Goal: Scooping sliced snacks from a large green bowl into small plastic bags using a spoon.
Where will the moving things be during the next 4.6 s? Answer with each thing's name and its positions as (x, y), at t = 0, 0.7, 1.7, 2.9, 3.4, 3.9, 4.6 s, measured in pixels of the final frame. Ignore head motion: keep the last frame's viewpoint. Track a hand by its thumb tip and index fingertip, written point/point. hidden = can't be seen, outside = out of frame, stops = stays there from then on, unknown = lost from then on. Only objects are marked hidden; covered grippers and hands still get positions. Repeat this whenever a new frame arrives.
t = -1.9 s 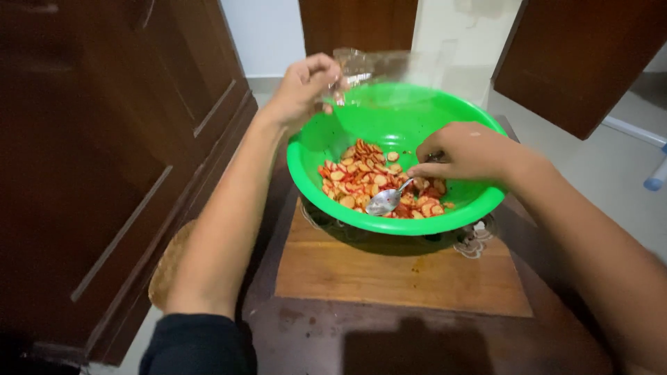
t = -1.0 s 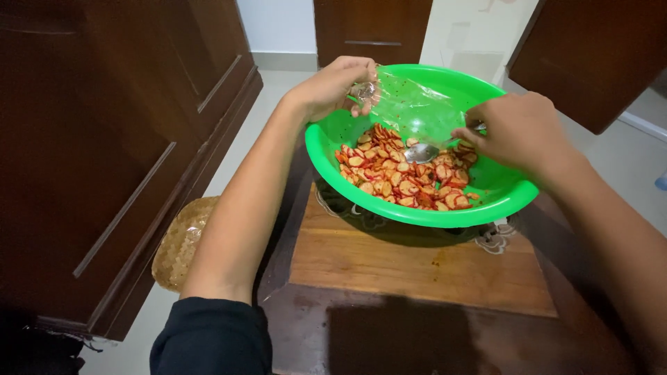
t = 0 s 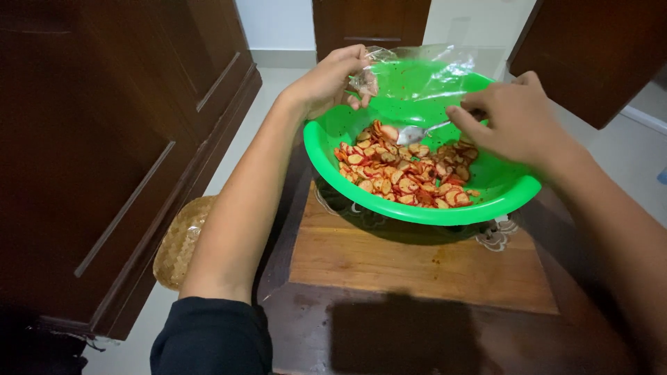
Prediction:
metal spoon: (429, 129) (471, 70) (453, 83) (439, 71) (433, 77) (431, 92) (438, 73)
small clear plastic bag: (417, 75) (401, 56) (406, 79) (412, 85) stops
red-edged snack slice: (390, 132) (444, 55) (438, 77) (412, 104) (409, 100) (400, 99) (391, 109)
left hand: (372, 61)/(360, 71) (365, 58)/(356, 65) (369, 74)/(365, 77) (387, 69)/(395, 83) (382, 64)/(399, 75) stops
right hand: (451, 111)/(482, 133) (510, 60)/(525, 104) (477, 77)/(493, 90) (486, 77)/(480, 81) (487, 79)/(473, 86) (482, 93)/(474, 99) (491, 82)/(481, 84)

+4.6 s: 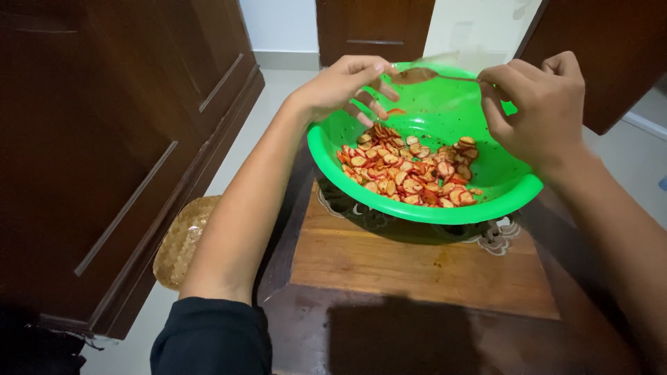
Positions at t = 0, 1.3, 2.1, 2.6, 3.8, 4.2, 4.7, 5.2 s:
metal spoon: (442, 76) (494, 40) (494, 69) (458, 129) (485, 74) (489, 65) (479, 70) (483, 63)
small clear plastic bag: (419, 89) (404, 68) (397, 47) (412, 85) (411, 83) stops
red-edged snack slice: (395, 111) (380, 110) (375, 93) (376, 117) stops
red-edged snack slice: hidden hidden hidden hidden (455, 66) (462, 60) (453, 72) (412, 90)
left hand: (385, 64)/(399, 79) (394, 100)/(400, 89) (389, 73)/(390, 64) (399, 103)/(398, 97) (396, 94)/(389, 87) stops
right hand: (495, 86)/(485, 88) (537, 60)/(528, 63) (529, 74)/(540, 79) (487, 121)/(495, 126) (525, 81)/(537, 104) (528, 78)/(535, 98) (516, 79)/(520, 87) (518, 77)/(524, 82)

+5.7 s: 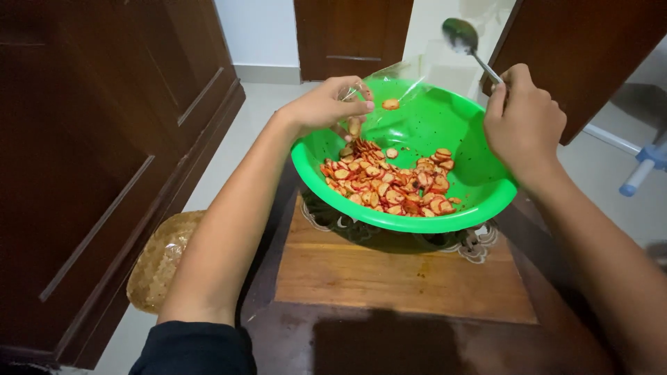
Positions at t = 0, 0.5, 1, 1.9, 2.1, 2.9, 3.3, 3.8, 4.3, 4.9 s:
metal spoon: (476, 56) (444, 114) (438, 124) (437, 124) (436, 125) stops
small clear plastic bag: (388, 96) (391, 105) (391, 108) (393, 108) (390, 103) (391, 103) (391, 103) (389, 109) stops
red-edged snack slice: (391, 104) (393, 116) stops
left hand: (374, 108)/(367, 106) (377, 117)/(371, 116) (377, 120)/(371, 118) (377, 120)/(371, 120) (371, 116)/(371, 113) (372, 117)/(370, 113) (371, 118)/(370, 115) stops
right hand: (501, 88)/(503, 91) (481, 116)/(480, 124) (476, 121)/(476, 129) (474, 122)/(474, 129) (469, 122)/(468, 123) (470, 122)/(467, 122) (470, 124)/(475, 138) (468, 120)/(469, 128) (465, 121)/(476, 135) (463, 120)/(475, 134)

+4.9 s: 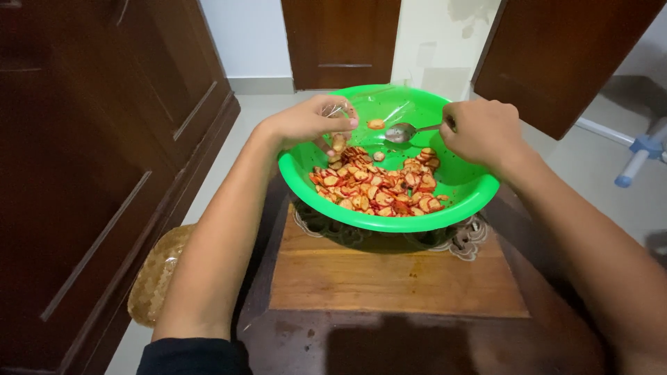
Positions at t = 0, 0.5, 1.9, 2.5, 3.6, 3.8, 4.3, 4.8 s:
metal spoon: (419, 130) (417, 131) (405, 153) (406, 157) (439, 100) (428, 103) (433, 105) (435, 110)
red-edged snack slice: hidden hidden hidden hidden (414, 98) (409, 106) (418, 106) (421, 111)
left hand: (357, 127)/(353, 124) (358, 125)/(359, 121) (360, 127)/(360, 125) (359, 128)/(360, 123) (360, 124)/(348, 129) (362, 123)/(348, 129) (360, 126)/(346, 134) (360, 124)/(342, 135)
right hand: (448, 121)/(461, 134) (450, 123)/(456, 136) (431, 137)/(441, 147) (425, 142)/(435, 149) (473, 95)/(485, 115) (466, 97)/(478, 117) (472, 99)/(486, 125) (471, 96)/(487, 125)

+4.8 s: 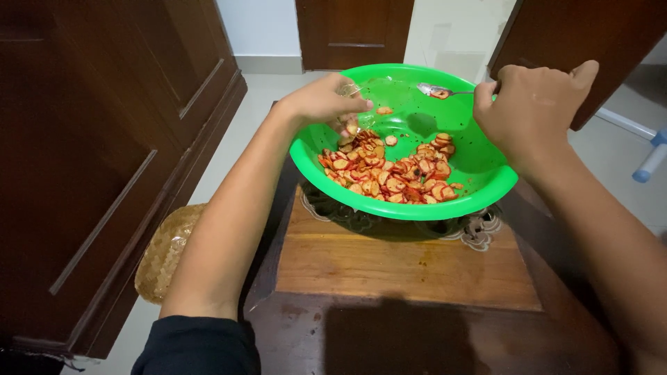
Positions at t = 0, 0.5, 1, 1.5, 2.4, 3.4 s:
metal spoon: (455, 93) (455, 94) (444, 93) (432, 75) (426, 134) (415, 133)
small clear plastic bag: (385, 100) (384, 99) (392, 107) (386, 96) (354, 39) (373, 59)
red-edged snack slice: (352, 127) (352, 126) (355, 135) (355, 130) (346, 84) (351, 107)
red-edged snack slice: (385, 110) (382, 108) (393, 118) (395, 109) (346, 78) (352, 100)
red-edged snack slice: (440, 94) (439, 96) (428, 97) (400, 106) (352, 74) (358, 97)
left hand: (375, 106)/(356, 117) (375, 104)/(352, 117) (378, 118)/(366, 120) (374, 114)/(366, 108) (349, 58)/(335, 59) (363, 83)/(346, 76)
right hand: (496, 78)/(511, 110) (497, 80)/(511, 110) (487, 80)/(503, 106) (465, 76)/(481, 82) (449, 116)/(470, 124) (438, 117)/(457, 123)

